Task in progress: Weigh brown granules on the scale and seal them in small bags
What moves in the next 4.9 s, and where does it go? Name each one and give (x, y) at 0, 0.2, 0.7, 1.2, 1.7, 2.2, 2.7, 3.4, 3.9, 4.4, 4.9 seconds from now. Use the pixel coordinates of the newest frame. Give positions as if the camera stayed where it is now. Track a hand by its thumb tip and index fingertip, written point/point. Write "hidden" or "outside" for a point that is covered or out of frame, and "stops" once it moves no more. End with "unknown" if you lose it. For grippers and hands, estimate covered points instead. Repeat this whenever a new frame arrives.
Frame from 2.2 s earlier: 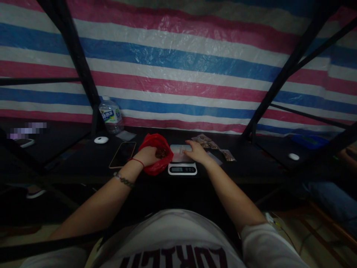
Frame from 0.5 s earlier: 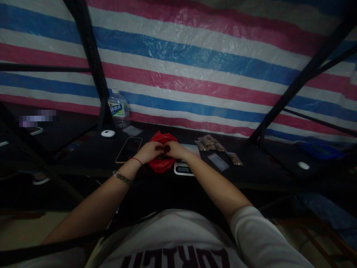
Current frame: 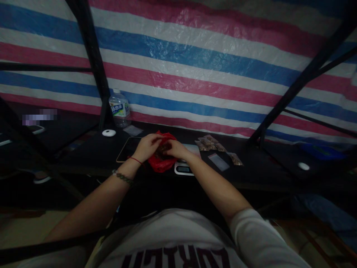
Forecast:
small clear measuring cup: (166, 148) (168, 147) (191, 146) (191, 152) (188, 145) (172, 146) (171, 146) (171, 146) (168, 149) (171, 148) (171, 146)
left hand: (160, 141)/(164, 138) (158, 144)/(161, 143) (163, 160)/(163, 158) (165, 159)/(166, 161) (164, 159)/(166, 159) (165, 150)/(172, 142) (164, 147)/(169, 144) (164, 145)/(167, 139) (162, 137)/(166, 136) (166, 143)/(169, 140) (166, 145)/(166, 135)
right hand: (165, 153)/(163, 146) (167, 152)/(166, 145) (189, 148)/(190, 144) (192, 152)/(194, 143) (184, 150)/(184, 143) (170, 151)/(168, 143) (170, 149)/(168, 141) (167, 150)/(168, 145) (166, 155)/(164, 149) (169, 153)/(167, 144) (170, 150)/(166, 145)

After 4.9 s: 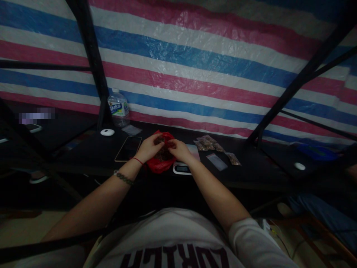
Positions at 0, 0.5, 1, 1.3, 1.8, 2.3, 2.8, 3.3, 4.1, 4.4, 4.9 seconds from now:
small clear measuring cup: (170, 145) (159, 151) (164, 146) (162, 146) (164, 144) (158, 154) (161, 152) (161, 151) (161, 147) (163, 147) (164, 147)
left hand: (164, 144)/(164, 135) (156, 150)/(160, 146) (158, 151)/(161, 145) (164, 153)/(165, 147) (163, 151)/(163, 146) (155, 147)/(157, 143) (154, 151)/(157, 143) (156, 153)/(159, 146) (162, 156)/(164, 148) stops
right hand: (169, 150)/(165, 144) (161, 158)/(155, 159) (164, 148)/(160, 147) (162, 147)/(156, 145) (164, 143)/(161, 143) (158, 159)/(152, 158) (161, 157)/(157, 154) (163, 154)/(160, 154) (161, 148)/(156, 146) (165, 143)/(158, 144) (166, 148)/(161, 147)

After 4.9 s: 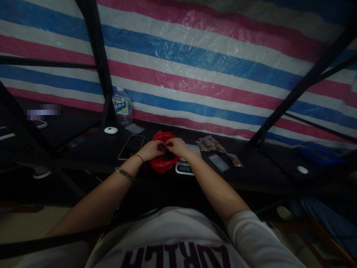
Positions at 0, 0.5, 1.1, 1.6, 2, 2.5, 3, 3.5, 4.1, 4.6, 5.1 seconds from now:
small clear measuring cup: (167, 147) (167, 147) (169, 145) (171, 142) (169, 143) (170, 142) (170, 142) (172, 142) (171, 146) (171, 147) (184, 141)
left hand: (163, 153)/(166, 147) (162, 154)/(167, 147) (163, 151)/(166, 142) (166, 147)/(170, 136) (167, 144)/(168, 135) (167, 144)/(169, 135) (167, 146)/(171, 134) (166, 146)/(170, 135) (167, 144)/(168, 142) (165, 140)/(167, 140) (165, 149)/(166, 150)
right hand: (169, 147)/(164, 146) (167, 150)/(163, 149) (169, 150)/(166, 143) (167, 148)/(166, 139) (168, 147)/(164, 139) (168, 146)/(165, 137) (169, 147)/(166, 136) (170, 148)/(169, 140) (168, 152)/(166, 144) (168, 152)/(166, 144) (181, 146)/(181, 139)

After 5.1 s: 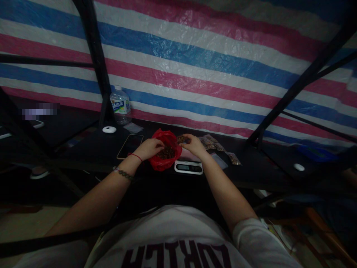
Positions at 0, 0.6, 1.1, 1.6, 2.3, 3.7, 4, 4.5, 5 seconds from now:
small clear measuring cup: (183, 140) (200, 146) (201, 145) (197, 148) stops
small clear zip bag: (220, 161) (220, 161) (220, 161) (216, 159) (212, 157) (201, 166) (197, 157) (192, 161) (194, 161)
left hand: (163, 148)/(165, 149) (163, 149)/(165, 150) (161, 147)/(164, 147) (161, 146)/(164, 146) (164, 148)/(166, 148) (186, 165)/(185, 168) (183, 155)/(182, 160) (185, 156)/(184, 162) (182, 160)/(180, 167)
right hand: (180, 145)/(180, 138) (194, 150)/(194, 144) (193, 149)/(193, 143) (202, 148)/(203, 141) (210, 157)/(212, 159) (192, 160)/(187, 158) (194, 151)/(194, 149) (187, 158)/(182, 159) (193, 156)/(192, 159)

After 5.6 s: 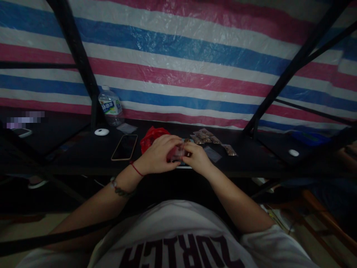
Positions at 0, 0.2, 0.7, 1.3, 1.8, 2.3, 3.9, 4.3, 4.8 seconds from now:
small clear measuring cup: (187, 141) (187, 141) (188, 145) (189, 136) (169, 137) (160, 134) (160, 145) (160, 148) (159, 148)
red plastic bag of granules: (154, 138) (154, 138) (154, 138) (154, 138) (154, 138) (154, 138) (154, 138) (155, 147) (158, 148)
small clear zip bag: (177, 154) (175, 155) (152, 134) (154, 140) (157, 142) (155, 140) (130, 157) (138, 156) (142, 156)
left hand: (179, 162)/(183, 148) (177, 164)/(182, 148) (159, 139)/(157, 128) (163, 145)/(159, 138) (166, 147)/(162, 139) (166, 143)/(162, 135) (142, 154)/(140, 155) (149, 153)/(148, 153) (152, 155)/(152, 153)
right hand: (179, 156)/(178, 155) (175, 159)/(174, 156) (188, 144)/(190, 132) (184, 141)/(188, 131) (167, 144)/(165, 134) (165, 140)/(158, 132) (166, 146)/(162, 146) (165, 149)/(160, 149) (161, 153)/(158, 152)

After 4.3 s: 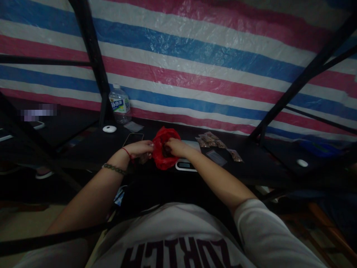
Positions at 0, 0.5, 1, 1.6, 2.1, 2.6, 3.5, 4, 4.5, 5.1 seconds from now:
small clear measuring cup: (167, 148) (166, 149) (169, 146) (167, 153) (168, 151) (169, 149) (177, 141) (192, 148) hidden hidden
small clear zip bag: (144, 156) (148, 156) (138, 156) (152, 168) (154, 166) (154, 164) (141, 154) (150, 150) (196, 157) (190, 155)
left hand: (156, 153)/(155, 153) (158, 155)/(158, 153) (150, 157)/(149, 153) (161, 164)/(156, 160) (159, 160)/(156, 157) (157, 158)/(155, 158) (150, 152)/(144, 147) (163, 153)/(154, 139) (198, 162)/(201, 147) (187, 163)/(195, 148)
right hand: (171, 150)/(166, 149) (166, 154)/(163, 152) (173, 151)/(167, 145) (169, 156)/(164, 156) (168, 155)/(165, 154) (168, 156)/(163, 154) (175, 148)/(173, 141) (193, 149)/(193, 141) (196, 160)/(196, 165) (192, 161)/(190, 158)

